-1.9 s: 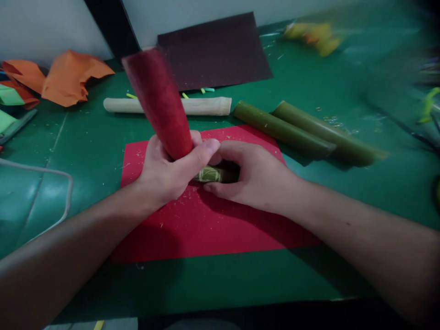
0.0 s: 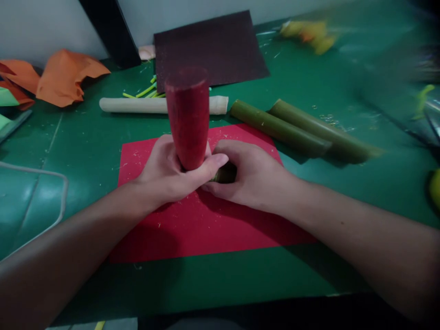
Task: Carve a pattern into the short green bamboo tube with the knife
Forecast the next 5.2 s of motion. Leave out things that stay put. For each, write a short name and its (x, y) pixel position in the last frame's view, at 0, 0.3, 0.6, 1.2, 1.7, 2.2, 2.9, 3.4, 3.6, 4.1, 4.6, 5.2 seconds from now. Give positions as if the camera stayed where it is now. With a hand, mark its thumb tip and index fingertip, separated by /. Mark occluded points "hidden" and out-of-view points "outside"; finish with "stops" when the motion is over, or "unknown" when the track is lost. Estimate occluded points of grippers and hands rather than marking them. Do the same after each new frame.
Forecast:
red-handled carving knife: (190, 134) (160, 116) (175, 125) (167, 119) (181, 125) (169, 114) (194, 127) (154, 114) (176, 127) (194, 139) (159, 121) (190, 140)
short carved green bamboo tube: (219, 176) (205, 174) (210, 175) (207, 174) (210, 175) (207, 174) (215, 177) (204, 173) (210, 174) (224, 177) (206, 172) (224, 174)
left hand: (223, 154)/(208, 169) (218, 131)/(200, 155) (221, 145)/(202, 167) (215, 130)/(203, 150) (224, 144)/(201, 167) (219, 127)/(206, 150) (224, 147)/(205, 168) (213, 118)/(193, 160) (220, 141)/(198, 169) (232, 161)/(201, 181) (221, 132)/(198, 168) (232, 159)/(199, 180)
right hand: (210, 179)/(211, 173) (210, 181)/(204, 169) (208, 181)/(205, 170) (210, 182)/(204, 171) (208, 180)/(203, 169) (209, 182)/(205, 169) (209, 181)/(207, 170) (208, 181)/(210, 171) (208, 180)/(204, 169) (208, 180)/(210, 174) (208, 180)/(208, 171) (207, 180)/(207, 171)

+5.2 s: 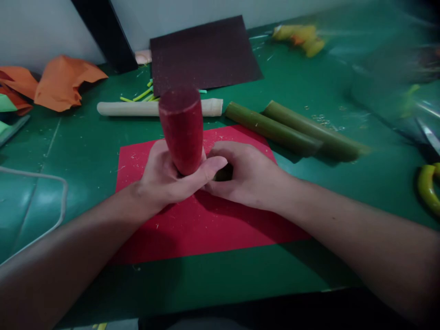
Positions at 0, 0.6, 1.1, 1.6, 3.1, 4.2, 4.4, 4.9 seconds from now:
red-handled carving knife: (184, 142) (159, 127) (177, 133) (156, 119) (165, 125) (174, 126) (179, 128) (171, 127)
short carved green bamboo tube: (220, 175) (203, 173) (208, 176) (201, 175) (203, 177) stops
left hand: (225, 160)/(194, 181) (214, 131)/(198, 162) (218, 146)/(196, 173) (208, 135)/(187, 168) (223, 135)/(202, 161) (222, 138)/(195, 172) (221, 144)/(195, 173) (220, 140)/(195, 169)

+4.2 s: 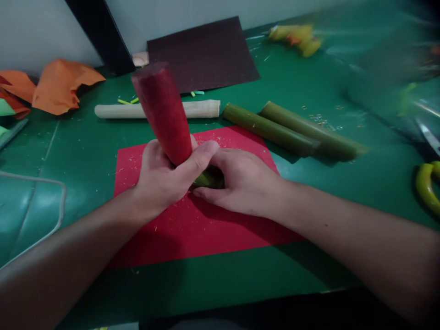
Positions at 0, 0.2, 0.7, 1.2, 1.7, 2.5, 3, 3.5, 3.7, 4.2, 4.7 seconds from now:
red-handled carving knife: (170, 128) (175, 130) (168, 129) (172, 134) (163, 129) (158, 126) (179, 136) (152, 125) (166, 128) (163, 128) (127, 128)
left hand: (218, 140)/(192, 174) (217, 146)/(192, 175) (216, 142)/(192, 171) (219, 149)/(192, 176) (216, 136)/(197, 164) (219, 134)/(197, 162) (221, 150)/(189, 179) (214, 129)/(195, 162) (216, 136)/(195, 171) (218, 137)/(200, 163) (192, 130)/(189, 164)
right hand: (198, 187)/(195, 170) (198, 186)/(195, 172) (197, 186)/(196, 171) (197, 187)/(195, 173) (197, 187)/(196, 171) (199, 188)/(197, 171) (201, 187)/(200, 178) (204, 187)/(206, 176) (203, 186)/(200, 171) (202, 186)/(198, 170) (199, 185)/(204, 173)

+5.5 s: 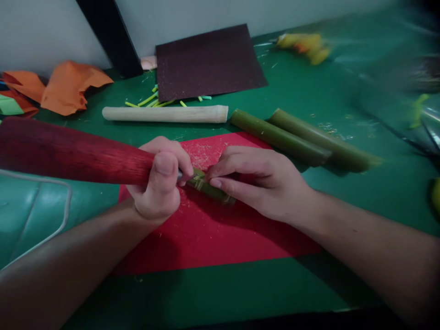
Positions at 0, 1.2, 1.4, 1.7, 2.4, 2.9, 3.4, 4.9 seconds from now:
red-handled carving knife: (103, 160) (163, 147) (176, 148) (191, 155) (164, 133) (197, 152) (180, 149) (173, 135)
short carved green bamboo tube: (201, 182) (210, 187) (214, 188) (222, 192) (204, 186) (219, 196) (215, 191) (207, 187)
left hand: (173, 148)/(190, 178) (215, 163)/(197, 187) (227, 165)/(202, 187) (235, 178)/(195, 194) (226, 147)/(198, 180) (232, 172)/(197, 193) (228, 170)/(195, 188) (227, 154)/(199, 181)
right hand: (213, 180)/(208, 188) (206, 195)/(214, 186) (207, 193)/(215, 187) (206, 196)/(229, 192) (210, 202)/(221, 193) (213, 198)/(226, 194) (211, 198)/(221, 192) (209, 199)/(223, 195)

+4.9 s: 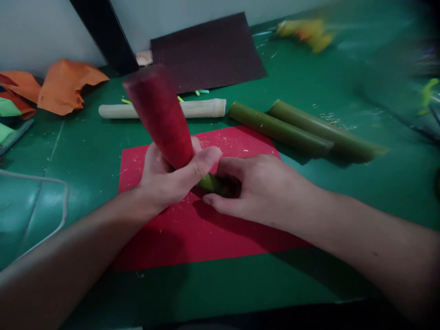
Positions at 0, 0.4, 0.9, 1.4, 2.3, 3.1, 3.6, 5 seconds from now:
red-handled carving knife: (167, 128) (181, 139) (161, 126) (165, 129) (172, 131) (151, 126) (167, 128) (163, 125)
short carved green bamboo tube: (206, 182) (212, 187) (205, 180) (206, 179) (209, 180) (204, 174) (207, 176) (197, 193)
left hand: (224, 146)/(197, 175) (232, 164)/(194, 184) (223, 144)/(197, 174) (217, 142)/(193, 173) (218, 148)/(193, 175) (214, 135)/(197, 164) (218, 143)/(202, 166) (227, 151)/(202, 173)
right hand: (208, 194)/(223, 189) (208, 192)/(219, 187) (209, 191)/(223, 186) (206, 187)/(218, 182) (207, 184)/(217, 180) (207, 181)/(219, 178) (208, 182)/(216, 176) (215, 185)/(204, 176)

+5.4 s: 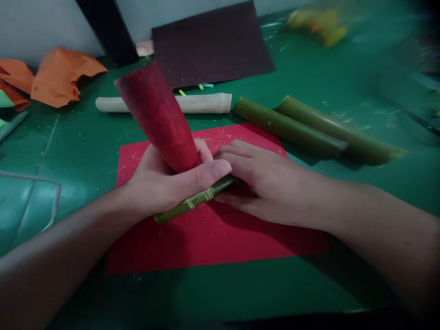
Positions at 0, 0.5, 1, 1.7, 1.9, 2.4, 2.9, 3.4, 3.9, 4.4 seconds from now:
red-handled carving knife: (167, 131) (158, 138) (169, 137) (167, 149) (162, 134) (160, 137) (155, 146) (166, 140) (179, 147) (158, 129)
short carved green bamboo tube: (202, 197) (199, 203) (203, 202) (209, 196) (203, 197) (200, 201) (198, 205) (201, 203) (212, 194) (201, 198)
left hand: (238, 165)/(211, 184) (235, 176)/(209, 193) (222, 171)/(196, 195) (211, 182)/(180, 200) (223, 171)/(193, 195) (236, 174)/(210, 188) (232, 180)/(208, 194) (222, 174)/(201, 194) (208, 182)/(182, 199) (227, 165)/(206, 183)
right hand: (218, 191)/(212, 186) (206, 198)/(208, 186) stops

